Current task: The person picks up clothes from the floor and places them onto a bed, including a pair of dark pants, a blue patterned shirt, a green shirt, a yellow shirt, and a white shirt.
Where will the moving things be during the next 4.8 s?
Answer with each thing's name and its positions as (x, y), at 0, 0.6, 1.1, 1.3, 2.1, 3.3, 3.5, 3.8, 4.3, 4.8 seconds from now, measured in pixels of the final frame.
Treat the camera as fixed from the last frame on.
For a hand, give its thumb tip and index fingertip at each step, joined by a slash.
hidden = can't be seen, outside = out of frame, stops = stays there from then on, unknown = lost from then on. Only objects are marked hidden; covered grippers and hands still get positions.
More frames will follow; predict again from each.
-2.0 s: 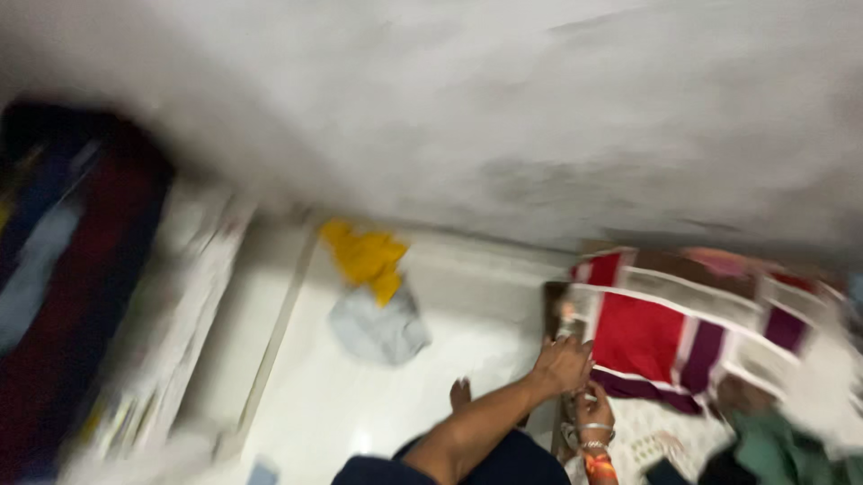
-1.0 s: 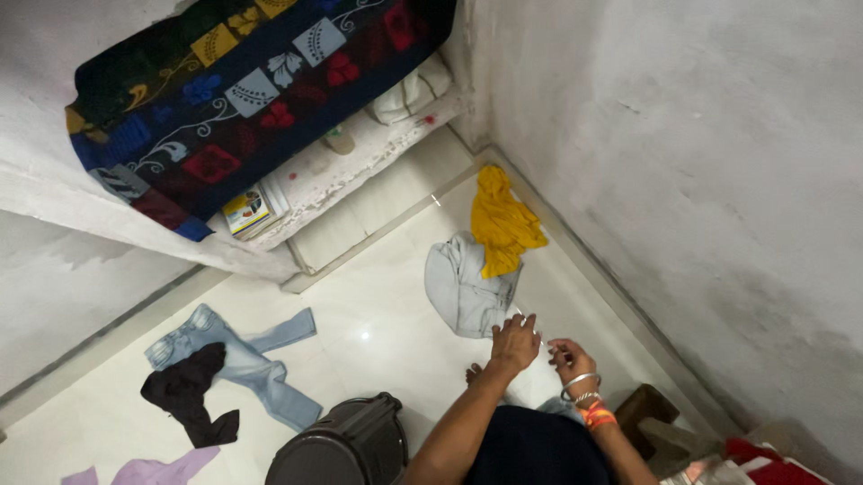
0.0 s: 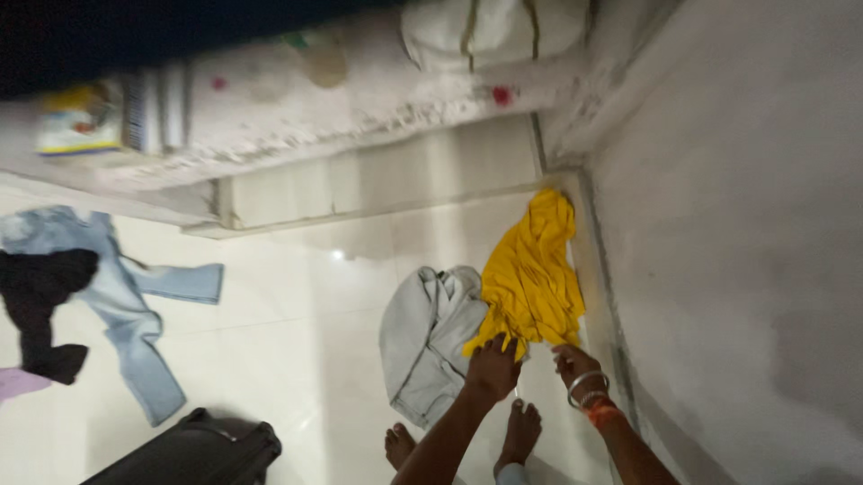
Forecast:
yellow shirt: (534, 279) (536, 271) (542, 273) (542, 268) (556, 332) outside outside outside outside outside
left hand: (518, 368)/(512, 343) (529, 315)/(521, 293) (536, 302)/(533, 303) (534, 290)/(531, 295) (604, 321)/(605, 334) outside outside outside unknown
right hand: (586, 344)/(588, 335) (543, 323)/(546, 300) (535, 307)/(533, 302) (538, 300)/(544, 290) (637, 325)/(628, 319) (455, 470)/(427, 436) outside/(220, 479) outside outside outside

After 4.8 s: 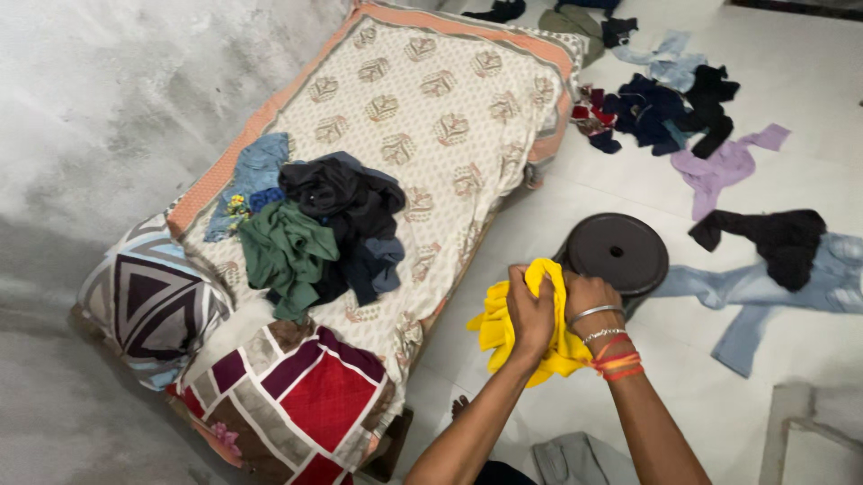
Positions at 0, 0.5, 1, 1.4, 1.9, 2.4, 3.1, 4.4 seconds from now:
yellow shirt: (531, 323) (432, 253) (385, 234) (328, 212) (282, 196) (277, 228) (291, 256) hidden
left hand: (547, 277)/(534, 273) (428, 207)/(420, 206) (368, 200)/(344, 208) (322, 191)/(297, 189) (250, 173)/(238, 181) (259, 236)/(239, 241) (274, 278)/(259, 288) unknown
right hand: (567, 287)/(566, 283) (448, 227)/(438, 221) (371, 199)/(361, 189) (347, 184)/(324, 170) (277, 162)/(268, 162) (270, 202)/(259, 193) (304, 249)/(284, 243) (376, 212)/(375, 199)

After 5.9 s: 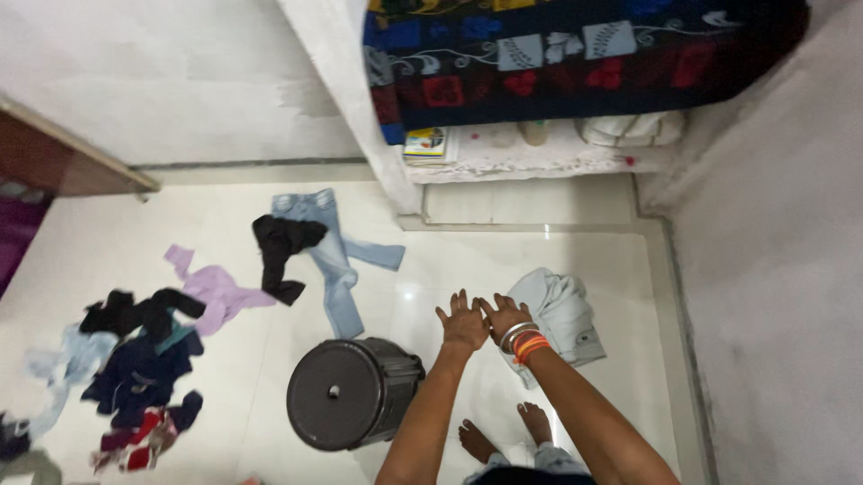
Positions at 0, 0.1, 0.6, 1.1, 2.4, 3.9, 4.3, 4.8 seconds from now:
pale grey-white pants: (556, 317) (556, 317) (556, 317) (556, 317) (562, 314) (566, 350) (478, 344) (403, 330)
left hand: (487, 323)/(474, 300) (503, 320)/(491, 297) (555, 332)/(547, 319) (559, 342)/(554, 327) (558, 344)/(559, 330) (579, 338)/(575, 330) (495, 299)/(484, 290) (402, 302)/(384, 298)
right hand: (490, 328)/(480, 300) (508, 328)/(498, 298) (558, 335)/(554, 315) (559, 345)/(558, 326) (562, 344)/(564, 336) (578, 354)/(582, 311) (499, 304)/(498, 280) (410, 296)/(406, 277)

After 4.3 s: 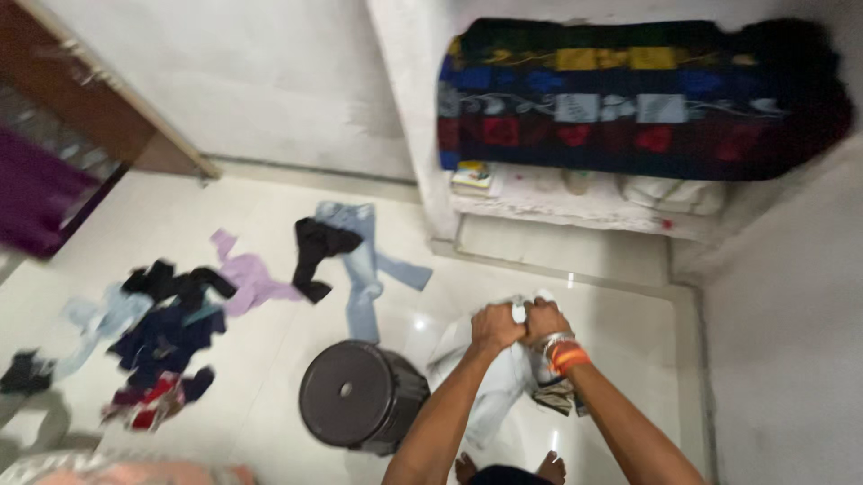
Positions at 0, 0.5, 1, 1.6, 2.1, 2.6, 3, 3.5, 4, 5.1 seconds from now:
pale grey-white pants: (496, 366) (427, 339) (374, 391) outside outside outside hidden hidden outside outside
left hand: (521, 325)/(511, 315) (434, 309)/(418, 303) (369, 357)/(344, 369) outside outside unknown
right hand: (522, 331)/(525, 309) (441, 306)/(440, 288) (368, 339)/(373, 328) outside outside unknown

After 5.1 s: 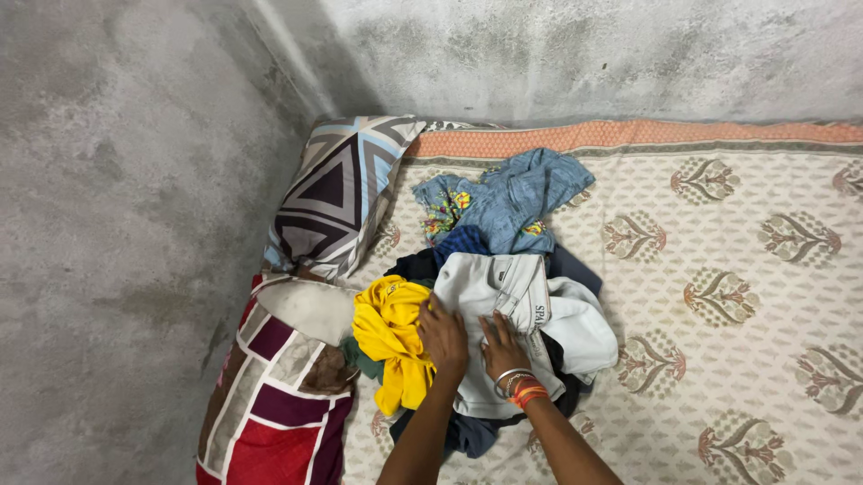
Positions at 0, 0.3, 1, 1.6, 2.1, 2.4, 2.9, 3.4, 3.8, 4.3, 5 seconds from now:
left hand: (457, 312)/(432, 298) (479, 331)/(480, 307) (492, 355)/(488, 332) (529, 344)/(536, 330) (558, 390)/(568, 375) (586, 455)/(595, 437) outside outside outside outside outside
right hand: (483, 346)/(482, 318) (492, 347)/(492, 314) (497, 366)/(494, 328) (518, 377)/(535, 337) (541, 433)/(570, 392) outside/(602, 460) outside outside outside outside outside

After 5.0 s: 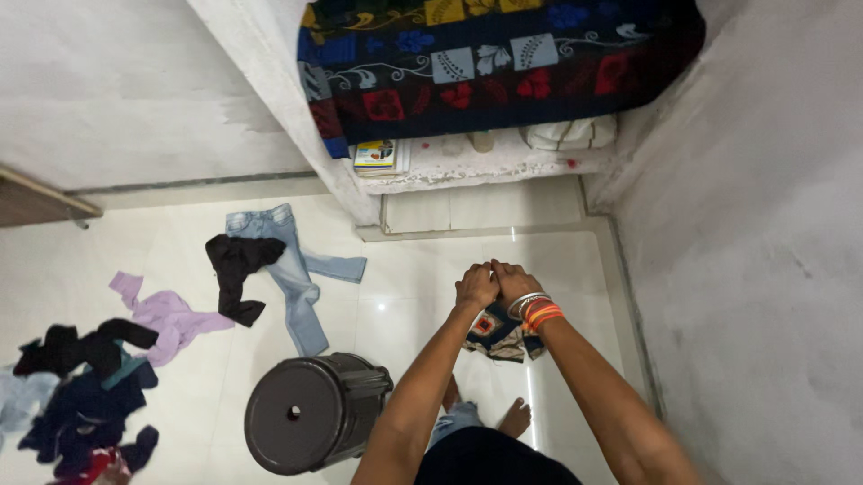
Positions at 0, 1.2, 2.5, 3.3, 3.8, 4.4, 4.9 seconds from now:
dark patterned cloth: (502, 334) (502, 334) (513, 337) (514, 341) (520, 324) (514, 332) (508, 300)
left hand: (496, 275)/(491, 268) (515, 310)/(511, 304) (507, 355)/(505, 355) (511, 340)/(508, 334) (512, 328)/(513, 328) (521, 317)/(520, 321) (530, 284)/(526, 287)
right hand: (500, 298)/(496, 260) (517, 324)/(519, 295) (504, 361)/(508, 346) (512, 348)/(517, 334) (517, 338)/(516, 320) (526, 323)/(521, 313) (529, 300)/(529, 287)

